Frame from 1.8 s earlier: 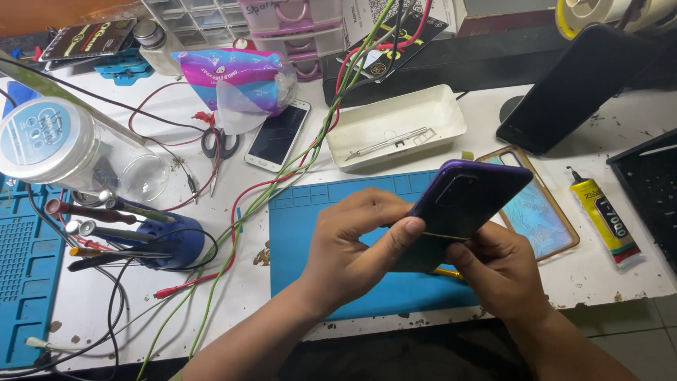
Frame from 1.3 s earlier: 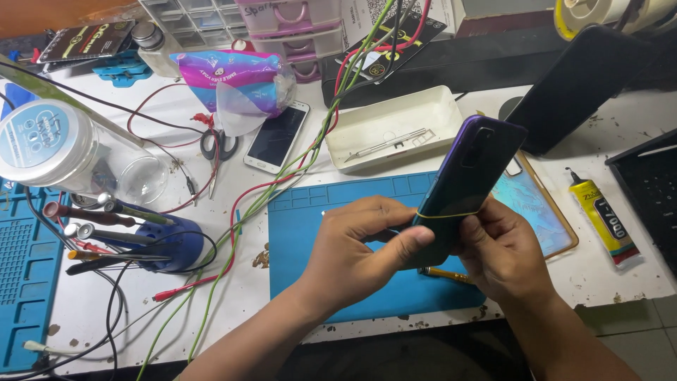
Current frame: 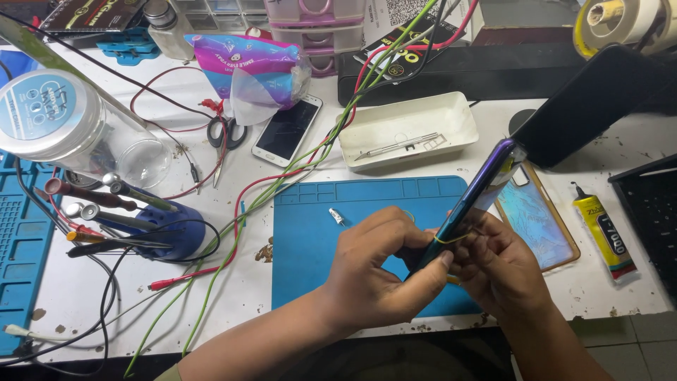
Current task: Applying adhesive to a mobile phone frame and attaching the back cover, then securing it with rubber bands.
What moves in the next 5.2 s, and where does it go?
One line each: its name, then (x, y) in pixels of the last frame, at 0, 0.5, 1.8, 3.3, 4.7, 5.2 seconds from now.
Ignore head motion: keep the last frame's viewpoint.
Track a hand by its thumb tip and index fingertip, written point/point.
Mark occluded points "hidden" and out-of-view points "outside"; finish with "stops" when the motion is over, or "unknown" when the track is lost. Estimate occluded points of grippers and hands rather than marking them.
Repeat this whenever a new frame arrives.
purple and teal smartphone: (465, 210) (473, 195) (462, 199) (472, 193) (490, 222) (498, 216)
left hand: (446, 254)/(425, 253) (437, 245)/(448, 228) (437, 244)/(437, 251) (470, 287)/(451, 248) (464, 282)/(420, 287) (462, 290)/(420, 286)
right hand: (474, 240)/(452, 216) (479, 226)/(461, 207) (469, 222)/(448, 202) (478, 212)/(458, 196) (475, 265)/(458, 204) (484, 254)/(467, 197)

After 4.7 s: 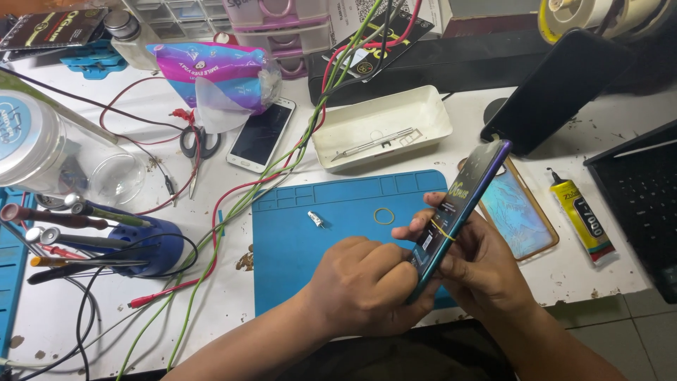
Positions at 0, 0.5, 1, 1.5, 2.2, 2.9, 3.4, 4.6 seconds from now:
purple and teal smartphone: (457, 217) (463, 210) (456, 213) (443, 201) (443, 199) (447, 203) (442, 222) (418, 186)
left hand: (434, 279)/(391, 287) (431, 287)/(391, 286) (430, 281)/(396, 277) (417, 261)/(388, 277) (436, 279)/(395, 282) (421, 258)/(387, 274) (447, 308)/(397, 295) (391, 223)/(376, 256)
right hand: (444, 262)/(428, 200) (452, 249)/(437, 193) (436, 258)/(433, 195) (432, 247)/(431, 201) (448, 221)/(435, 183) (444, 231)/(442, 195) (445, 242)/(434, 203) (446, 258)/(424, 266)

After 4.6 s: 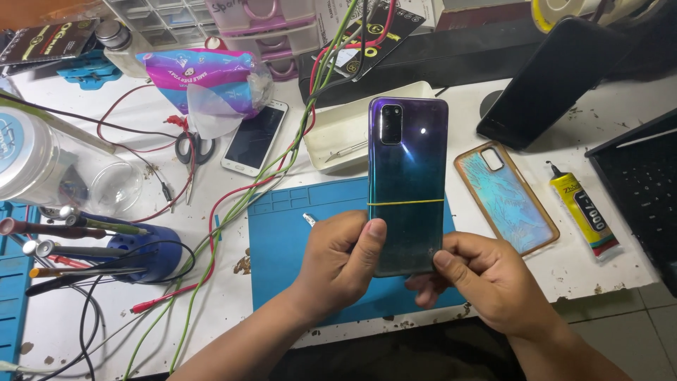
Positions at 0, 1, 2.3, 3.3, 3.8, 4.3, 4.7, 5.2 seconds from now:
purple and teal smartphone: (407, 186) (402, 218) (406, 205) (324, 195) (317, 209) (305, 301) (327, 285) (403, 232)
yellow rubber band: (376, 216) (376, 216) (376, 216) hidden hidden (420, 271) (401, 275) (469, 225)
left hand: (378, 225)/(365, 258) (427, 329)/(384, 295) (411, 292)/(371, 290) (340, 187)/(339, 174) (307, 224)/(322, 198) (272, 325)/(303, 299) (292, 304)/(319, 282) (379, 289)/(365, 190)
right hand: (437, 258)/(417, 267) (417, 243)/(401, 267) (424, 241)/(403, 252) (407, 194)/(382, 204) (396, 217)/(389, 221) (434, 296)/(418, 282) (416, 339)/(406, 290) (465, 261)/(464, 238)

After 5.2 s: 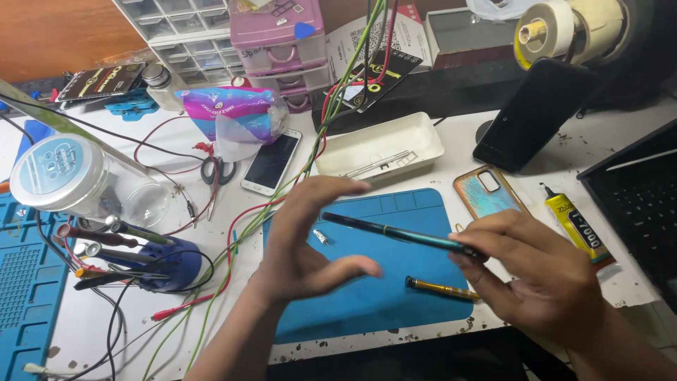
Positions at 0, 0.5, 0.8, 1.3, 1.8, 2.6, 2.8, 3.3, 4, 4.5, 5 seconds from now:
purple and teal smartphone: (402, 235) (416, 308) (419, 306) (421, 310) (417, 321) (418, 268) (416, 264) (383, 238) (366, 281) (374, 271) (403, 315)
yellow rubber band: (459, 228) (440, 240) (430, 247) (412, 259) (420, 250) (422, 257) (420, 258) (431, 280) (464, 283) (407, 295) (456, 301)
left hand: (380, 279)/(368, 196) (406, 300)/(408, 218) (410, 300)/(416, 240) (412, 298)/(410, 267) (413, 302)/(379, 279) (403, 251)/(404, 221) (394, 240)/(400, 230) (362, 216)/(371, 207) (421, 332)/(429, 315) (345, 256)/(347, 242) (437, 340)/(434, 336)
right hand: (456, 260)/(455, 239) (438, 252)/(426, 237) (423, 262)/(421, 248) (433, 265)/(424, 257) (459, 241)/(455, 231) (444, 294)/(453, 279) (437, 298)/(452, 273) outside (486, 313)/(445, 267) (493, 358)/(476, 357) (476, 262)/(464, 279)

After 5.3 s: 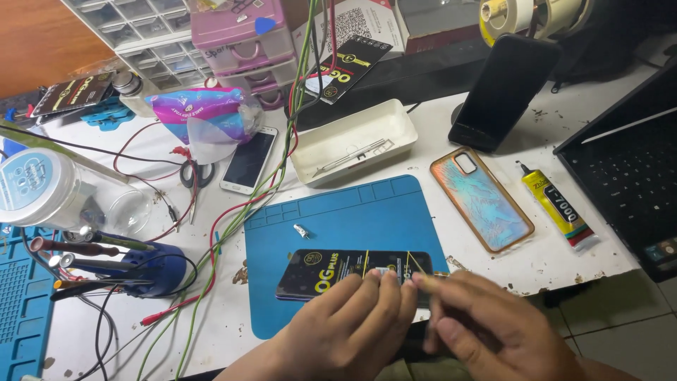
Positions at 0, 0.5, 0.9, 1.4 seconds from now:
purple and teal smartphone: (354, 277) (392, 269) (384, 261) (383, 242)
yellow rubber band: (410, 266) (411, 258) (396, 229) (385, 213)
left hand: (408, 304)/(408, 285) (396, 277)/(386, 250) (363, 226)/(370, 215) (341, 221)/(364, 203)
right hand: (439, 326)/(414, 279) (425, 322)/(416, 303) (399, 295)/(385, 257) (397, 290)/(382, 260)

